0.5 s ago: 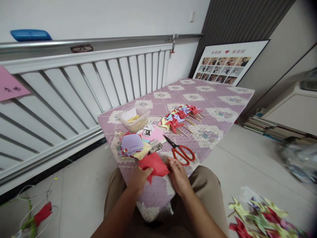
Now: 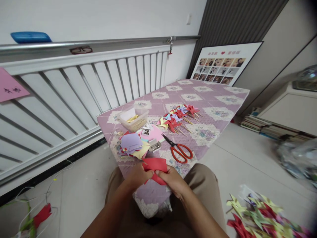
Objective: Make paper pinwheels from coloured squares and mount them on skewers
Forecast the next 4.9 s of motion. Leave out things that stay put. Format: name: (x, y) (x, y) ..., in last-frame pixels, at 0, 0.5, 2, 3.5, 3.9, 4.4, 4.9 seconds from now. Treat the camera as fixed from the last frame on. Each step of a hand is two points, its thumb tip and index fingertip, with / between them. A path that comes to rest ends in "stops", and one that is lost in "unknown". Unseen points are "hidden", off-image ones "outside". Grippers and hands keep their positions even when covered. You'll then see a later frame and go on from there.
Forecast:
red paper square (pinwheel): (156, 169) (158, 165) (158, 164) (147, 161) (150, 164) (153, 165) (155, 167)
left hand: (151, 172)/(150, 174) (151, 165)/(150, 165) (155, 166)/(155, 166) (147, 160)/(146, 159) (149, 163)/(149, 164) unknown
right hand: (155, 170)/(152, 168) (157, 166)/(156, 167) (157, 165)/(156, 164) (165, 170)/(166, 164) (158, 178)/(152, 171) (158, 173)/(158, 179) (159, 171)/(160, 179)

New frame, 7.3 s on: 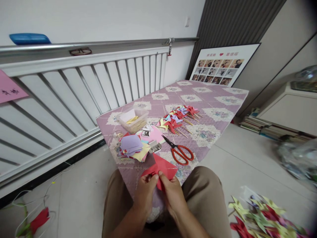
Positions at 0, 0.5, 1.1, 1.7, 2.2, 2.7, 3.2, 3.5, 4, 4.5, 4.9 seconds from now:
red paper square (pinwheel): (160, 170) (159, 170) (154, 167) (151, 169) (154, 169) (156, 169) (149, 170) (150, 177) (153, 183) stops
right hand: (158, 170)/(157, 169) (158, 171)/(156, 169) (162, 172)/(161, 172) (159, 182)/(153, 177) (158, 176)/(158, 182) (159, 175)/(160, 183) (171, 172)/(172, 168) (168, 180)/(165, 173) (161, 187)/(159, 191) (158, 182)/(161, 190) (157, 181)/(161, 187)

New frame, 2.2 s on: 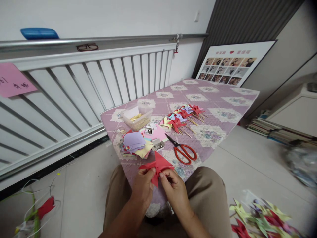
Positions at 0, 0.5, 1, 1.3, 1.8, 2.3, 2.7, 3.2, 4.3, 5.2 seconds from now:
red paper square (pinwheel): (157, 167) (158, 167) (152, 166) (153, 173) (156, 180) (157, 179) (156, 178) (157, 178) (155, 178) (152, 166)
left hand: (156, 168)/(155, 167) (156, 169)/(156, 171) (149, 166)/(148, 167) (150, 172)/(149, 171) (152, 179)/(154, 180) (153, 180)/(156, 181) (153, 180)/(153, 183) (154, 179)/(155, 183) (154, 177)/(156, 178) (150, 165)/(152, 165)
right hand: (161, 173)/(161, 180) (162, 172)/(163, 180) (174, 171)/(175, 166) (171, 178)/(167, 170) (164, 184)/(162, 187) (160, 179)/(164, 187) (160, 178)/(163, 184) (157, 177)/(162, 155) (155, 176)/(162, 155) (162, 158)/(161, 155)

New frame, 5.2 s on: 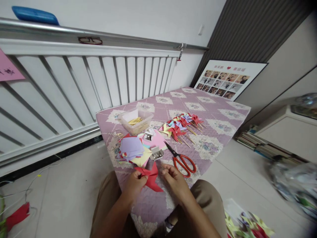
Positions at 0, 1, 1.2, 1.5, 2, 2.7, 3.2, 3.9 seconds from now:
right hand: (162, 170)/(161, 166) (153, 155)/(155, 156) (152, 155)/(155, 155) (155, 153)/(155, 156) (164, 166)/(163, 171) (164, 168)/(160, 169) (163, 171)/(160, 173) (162, 172)/(161, 175)

